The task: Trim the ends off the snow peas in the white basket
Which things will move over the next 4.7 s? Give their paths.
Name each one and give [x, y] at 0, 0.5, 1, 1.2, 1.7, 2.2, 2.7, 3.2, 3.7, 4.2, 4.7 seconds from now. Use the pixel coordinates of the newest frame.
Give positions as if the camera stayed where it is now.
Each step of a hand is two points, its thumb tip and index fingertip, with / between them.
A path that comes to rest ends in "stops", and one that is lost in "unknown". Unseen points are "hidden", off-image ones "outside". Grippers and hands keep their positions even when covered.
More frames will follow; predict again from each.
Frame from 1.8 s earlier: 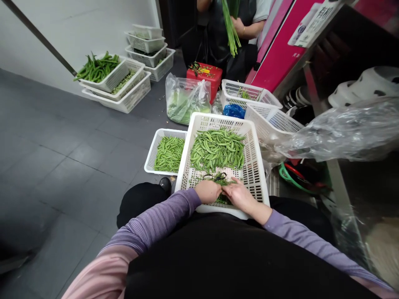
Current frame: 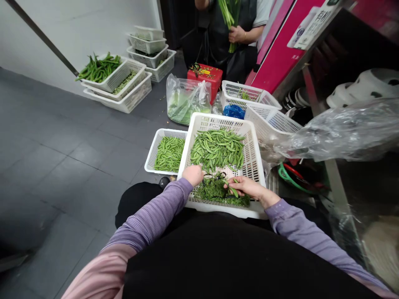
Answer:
handful of snow peas: [234, 190] [235, 175] [233, 172] [232, 173] [232, 176] [231, 182] [243, 175] [225, 182] [228, 173] [231, 166] [231, 176]
left hand: [203, 174]/[202, 171] [210, 186]/[211, 185] [216, 186]/[217, 191] [212, 193]/[217, 186] [217, 179]/[218, 184] [219, 183]/[220, 187] [221, 190]/[224, 181] [219, 186]/[216, 191] [211, 193]/[217, 191] [218, 181]/[217, 187] [219, 183]/[220, 188]
right hand: [227, 184]/[225, 188] [232, 177]/[229, 174] [233, 164]/[229, 165] [233, 165]/[233, 164] [229, 177]/[227, 177] [228, 184]/[225, 184] [235, 176]/[238, 175] [220, 187]/[222, 188] [239, 159]/[238, 159] [227, 168]/[226, 168] [224, 179]/[224, 178]

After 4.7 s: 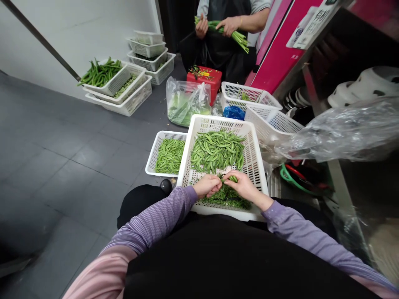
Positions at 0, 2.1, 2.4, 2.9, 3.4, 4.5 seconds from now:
handful of snow peas: [232, 179] hidden hidden hidden [221, 179] [231, 183]
left hand: [219, 185]/[221, 191] [213, 199]/[212, 199] [213, 199]/[213, 199] [218, 186]/[220, 186] [221, 170]/[223, 171] [223, 189]/[223, 189]
right hand: [225, 181]/[224, 181] [233, 162]/[236, 163] [231, 168]/[235, 168] [228, 171]/[231, 172] [216, 181]/[217, 178] [223, 177]/[229, 178]

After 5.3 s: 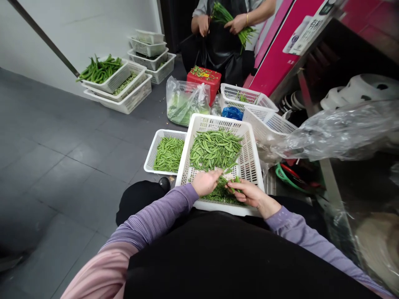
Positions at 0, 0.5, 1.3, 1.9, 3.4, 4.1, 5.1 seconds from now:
handful of snow peas: [233, 185] [233, 178] [221, 180] [227, 181] [229, 180] [217, 180] [231, 178]
left hand: [216, 181]/[220, 172] [220, 181]/[221, 185] [219, 170]/[224, 173] [221, 180]/[219, 184] [221, 179]/[219, 185] [214, 167]/[214, 177] [217, 186]/[215, 189]
right hand: [229, 185]/[228, 188] [226, 179]/[229, 181] [214, 178]/[216, 178] [227, 182]/[225, 181] [219, 183]/[222, 182] [208, 187]/[212, 184] [224, 180]/[227, 177]

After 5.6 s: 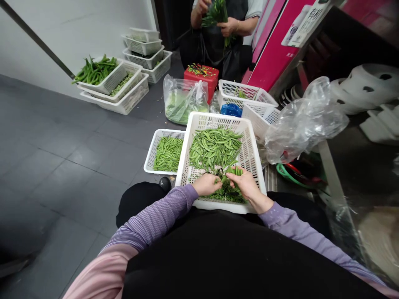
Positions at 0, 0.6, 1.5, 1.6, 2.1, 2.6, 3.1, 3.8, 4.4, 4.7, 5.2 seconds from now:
handful of snow peas: [234, 173] [235, 176] [226, 176] [226, 177] [236, 168] [234, 171] [240, 174] [231, 182] [237, 191] [237, 192] [230, 171]
left hand: [223, 184]/[220, 185] [219, 178]/[218, 184] [213, 172]/[215, 173] [215, 175]/[217, 178] [209, 189]/[208, 189] [217, 183]/[217, 188] [215, 183]/[215, 188] [219, 180]/[218, 184] [204, 173]/[206, 170] [219, 190]/[220, 190] [214, 187]/[214, 192]
right hand: [229, 172]/[231, 168] [237, 163]/[238, 169] [222, 181]/[219, 178] [223, 181]/[220, 179] [228, 172]/[226, 169] [229, 174]/[226, 169] [238, 162]/[238, 165] [222, 175]/[224, 176] [227, 186]/[228, 185] [229, 190]/[231, 191] [225, 167]/[226, 167]

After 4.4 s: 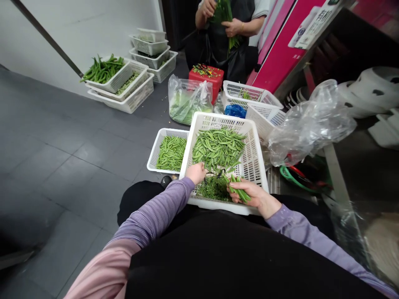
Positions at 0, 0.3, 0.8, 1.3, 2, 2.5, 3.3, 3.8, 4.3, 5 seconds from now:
handful of snow peas: [239, 191] [239, 192] [233, 172] [172, 140] hidden hidden hidden hidden hidden hidden
left hand: [207, 173]/[208, 170] [221, 190]/[222, 190] [216, 187]/[216, 192] [213, 194]/[214, 194] [217, 182]/[219, 182] [219, 179]/[221, 181] [218, 191]/[218, 191] [219, 209]/[219, 211] [230, 198]/[229, 197] [231, 198]/[229, 198]
right hand: [230, 186]/[230, 185] [231, 190]/[233, 191] [228, 167]/[229, 167] [171, 118]/[174, 124] [270, 166]/[271, 167] [261, 157]/[259, 159] [265, 155]/[265, 157] [235, 168]/[231, 170] [237, 187]/[238, 191] [234, 184]/[236, 188]

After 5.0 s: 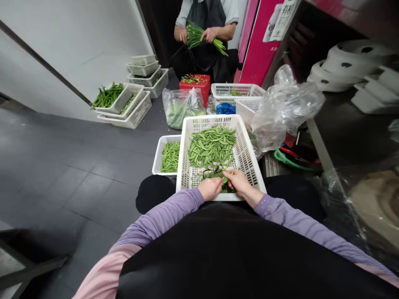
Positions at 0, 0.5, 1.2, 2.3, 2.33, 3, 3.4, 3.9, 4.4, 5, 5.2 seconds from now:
small bunch of snow peas: [226, 179] [230, 177] [234, 160] [229, 155] [229, 156] [250, 141] [241, 148] [243, 145] [257, 143] [232, 154] [233, 154]
left hand: [221, 184]/[221, 185] [205, 167]/[204, 168] [217, 178]/[218, 182] [226, 156]/[225, 160] [227, 155]/[226, 161] [213, 187]/[216, 183] [229, 158]/[227, 162] [232, 145]/[231, 150] [224, 164]/[223, 163] [230, 153]/[229, 155] [228, 155]/[228, 158]
right hand: [222, 172]/[225, 175] [223, 171]/[222, 174] [237, 153]/[234, 156] [229, 156]/[229, 156] [229, 157]/[229, 156] [240, 142]/[239, 143] [235, 149]/[234, 148] [240, 140]/[242, 143] [250, 135]/[248, 135] [232, 155]/[232, 157] [233, 153]/[234, 155]

